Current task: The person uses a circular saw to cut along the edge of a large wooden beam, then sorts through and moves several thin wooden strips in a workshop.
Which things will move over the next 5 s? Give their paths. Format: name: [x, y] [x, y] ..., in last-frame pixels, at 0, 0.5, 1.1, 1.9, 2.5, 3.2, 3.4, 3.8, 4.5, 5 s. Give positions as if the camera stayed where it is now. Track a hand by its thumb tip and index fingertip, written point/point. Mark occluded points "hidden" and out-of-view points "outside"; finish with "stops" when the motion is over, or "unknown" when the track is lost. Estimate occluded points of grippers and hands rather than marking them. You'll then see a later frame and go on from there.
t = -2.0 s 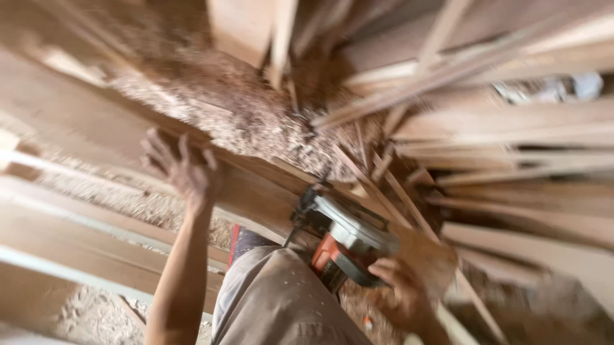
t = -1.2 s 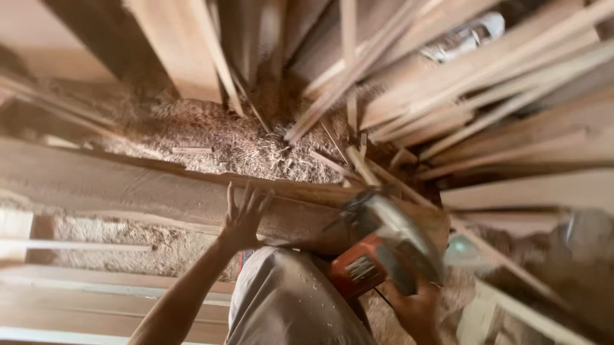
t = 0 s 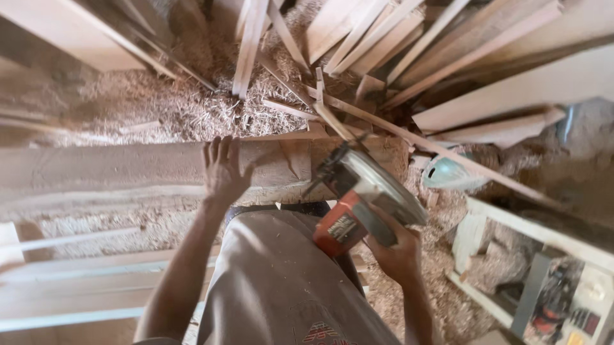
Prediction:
red and silver circular saw: [363, 201] [304, 190] [308, 174] [302, 176] [284, 177] [270, 180] [269, 178] [264, 176] [257, 161] [255, 159]
large wooden beam: [197, 172] [146, 168] stops
left hand: [254, 162]/[235, 138] [273, 180]/[223, 179] [278, 179]/[230, 172] [266, 183]/[251, 174] [253, 181]/[220, 173] [242, 184]/[205, 175] [238, 183]/[207, 175] [230, 180]/[189, 173] [217, 165]/[184, 158] [214, 170]/[186, 160]
right hand: [371, 235]/[374, 209] [324, 213]/[300, 195] [314, 203]/[321, 193] [319, 203]/[322, 190] [299, 201]/[302, 195] [282, 201]/[282, 195] [280, 199]/[280, 193] [277, 197]/[277, 189] [269, 188]/[269, 180] [267, 187]/[266, 178]

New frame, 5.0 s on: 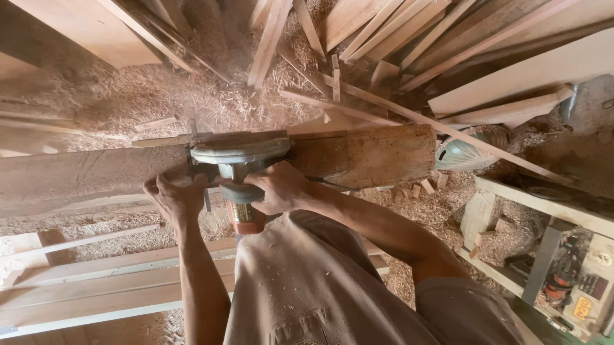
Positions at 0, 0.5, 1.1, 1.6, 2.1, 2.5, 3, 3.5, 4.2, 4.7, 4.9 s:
red and silver circular saw: [240, 169] [231, 169] [226, 176] [206, 174] [201, 172] [197, 171] [193, 173] [169, 168] [190, 169] [163, 180] [152, 181]
left hand: [199, 182]/[170, 173] [186, 177]/[181, 176] [184, 183]/[145, 183] [161, 181]/[158, 185] [160, 183]/[154, 185] [153, 180]/[146, 178] [147, 179]/[142, 180] [128, 167]/[127, 176] [150, 180]/[122, 190] [124, 187]/[120, 199] [115, 186]/[110, 200]
right hand: [252, 198]/[250, 189] [244, 201]/[240, 190] [233, 205]/[228, 192] [216, 204]/[210, 192] [207, 203]/[204, 192] [203, 202]/[197, 188] [200, 198]/[194, 188] [172, 198]/[165, 184] [204, 190]/[204, 183] [180, 200]/[177, 194] [165, 205]/[160, 196]

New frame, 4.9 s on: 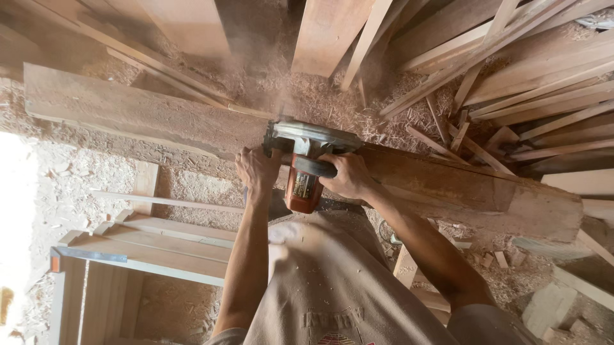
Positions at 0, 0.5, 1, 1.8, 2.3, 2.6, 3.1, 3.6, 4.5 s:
red and silver circular saw: [310, 154] [290, 149] [267, 145] [245, 141] [238, 141] [233, 139] [228, 139] [227, 135] [232, 135]
left hand: [275, 150]/[264, 160] [253, 143]/[247, 154] [232, 141]/[222, 144] [213, 137]/[183, 132] [207, 137]/[190, 142] [200, 132]/[195, 147] [193, 134]/[179, 144] [194, 137]/[187, 151] [200, 135]/[194, 140]
right hand: [322, 176]/[319, 168] [297, 169]/[295, 163] [265, 163]/[269, 161] [242, 159]/[243, 155] [238, 162]/[238, 156] [233, 162]/[235, 155] [228, 158]/[233, 158] [233, 155]/[229, 151] [230, 149]/[225, 145]

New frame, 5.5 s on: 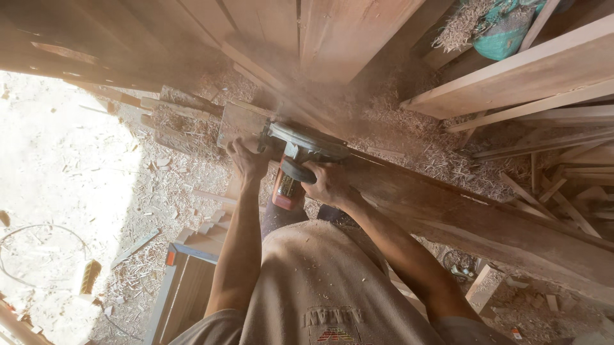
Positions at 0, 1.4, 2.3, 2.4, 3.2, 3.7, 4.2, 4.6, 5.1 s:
red and silver circular saw: [299, 156] [277, 157] [266, 153] [265, 153] [262, 158] [398, 206] [474, 270] [510, 313] outside
left hand: [270, 150]/[239, 139] [249, 148]/[227, 146] [234, 145]/[214, 145] [234, 146]/[213, 145] [225, 155]/[202, 159] [381, 224]/[415, 177] [456, 293]/[496, 292] [479, 336]/[526, 336] [519, 324]/[555, 327]
right hand: [304, 178]/[305, 175] [275, 179]/[275, 168] [266, 184]/[263, 169] [266, 183]/[262, 166] [284, 190]/[282, 170] [372, 248]/[370, 236] [426, 315]/[431, 299] outside/[468, 338] outside

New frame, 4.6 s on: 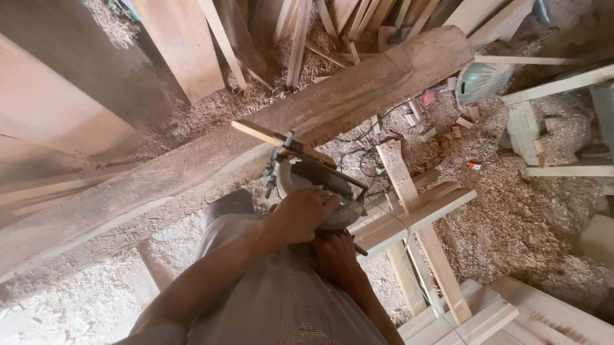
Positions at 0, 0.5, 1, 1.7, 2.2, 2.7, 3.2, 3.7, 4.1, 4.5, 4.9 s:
red and silver circular saw: [317, 190] [380, 188] [413, 173] [391, 120] [391, 117] [441, 92] [440, 78] [404, 71] [371, 82] [366, 87] [364, 89]
large wooden beam: [235, 158] [235, 158] [277, 138] [274, 145] [235, 174] [232, 168] [243, 150] [222, 171] stops
left hand: [309, 229]/[336, 196] [346, 187]/[363, 166] [265, 172]/[259, 122] [268, 182]/[254, 140] [251, 193]/[234, 148] [287, 132]/[264, 126] [297, 128]/[270, 113] [319, 127]/[312, 120] [344, 105]/[313, 124] [337, 110]/[307, 125] [334, 113]/[315, 126]
right hand: [307, 251]/[306, 238] [353, 228]/[363, 208] [415, 200]/[429, 186] [403, 146]/[403, 123] [406, 133]/[408, 110] [462, 111]/[468, 83] [464, 95]/[457, 75] [429, 80]/[410, 66] [397, 86]/[372, 79] [390, 96]/[381, 87] [387, 91]/[384, 88]

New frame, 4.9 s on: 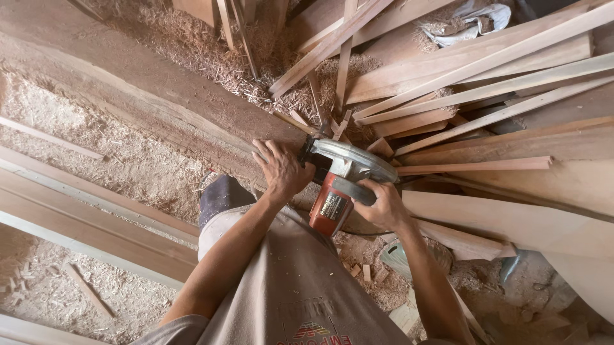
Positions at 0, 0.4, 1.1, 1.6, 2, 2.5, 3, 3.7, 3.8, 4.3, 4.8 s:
red and silver circular saw: [342, 179] [336, 177] [303, 160] [284, 150] [281, 140] [271, 129] [268, 123] [264, 125] [266, 130] [265, 128] [258, 121]
left hand: [306, 167]/[282, 157] [301, 165]/[281, 149] [268, 144]/[255, 128] [250, 141]/[212, 116] [242, 127]/[218, 105] [238, 112]/[218, 96] [229, 111]/[198, 89] [223, 113]/[212, 98] [220, 113]/[215, 103] [223, 110]/[189, 89] [219, 107]/[207, 103]
right hand: [355, 201]/[355, 196] [349, 200]/[350, 192] [317, 181]/[318, 177] [297, 171]/[296, 164] [289, 159]/[289, 157] [278, 153]/[277, 145] [276, 149]/[275, 140] [264, 154]/[268, 140] [262, 153]/[267, 144] [264, 153]/[267, 142] [264, 151]/[263, 136]

